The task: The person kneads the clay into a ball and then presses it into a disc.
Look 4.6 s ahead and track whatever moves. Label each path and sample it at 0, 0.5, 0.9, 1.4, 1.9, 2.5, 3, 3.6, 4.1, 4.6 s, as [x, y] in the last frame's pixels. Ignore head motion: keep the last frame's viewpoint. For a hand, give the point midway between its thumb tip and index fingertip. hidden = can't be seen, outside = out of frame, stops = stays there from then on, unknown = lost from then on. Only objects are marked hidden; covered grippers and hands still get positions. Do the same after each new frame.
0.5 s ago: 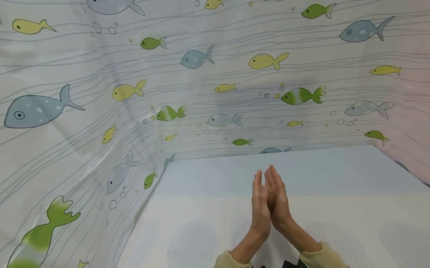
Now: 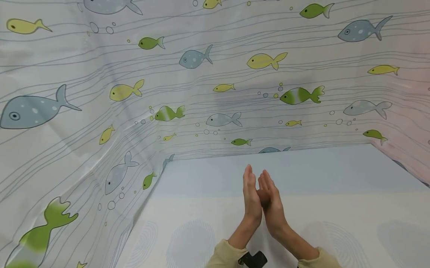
left hand: [246, 171] [243, 168] [252, 178] [255, 181] [253, 178] [250, 175] [243, 170] [246, 169] [250, 175] [247, 180]
right hand: [265, 176] [264, 176] [268, 174] [272, 171] [271, 171] [264, 174] [255, 182] [248, 192] [253, 190] [259, 195]

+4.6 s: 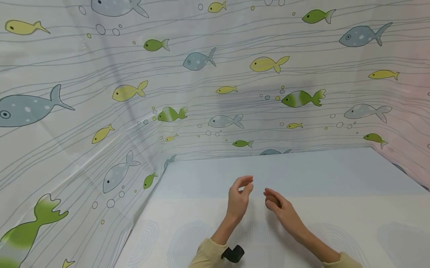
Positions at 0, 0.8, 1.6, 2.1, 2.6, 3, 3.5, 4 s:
brown clay ball: [271, 201] [273, 212] hidden hidden hidden hidden hidden hidden
left hand: [249, 181] [247, 189] [245, 189] [242, 190] [239, 191] [235, 192] [231, 193] [230, 194]
right hand: [261, 196] [266, 208] [255, 206] [253, 209] stops

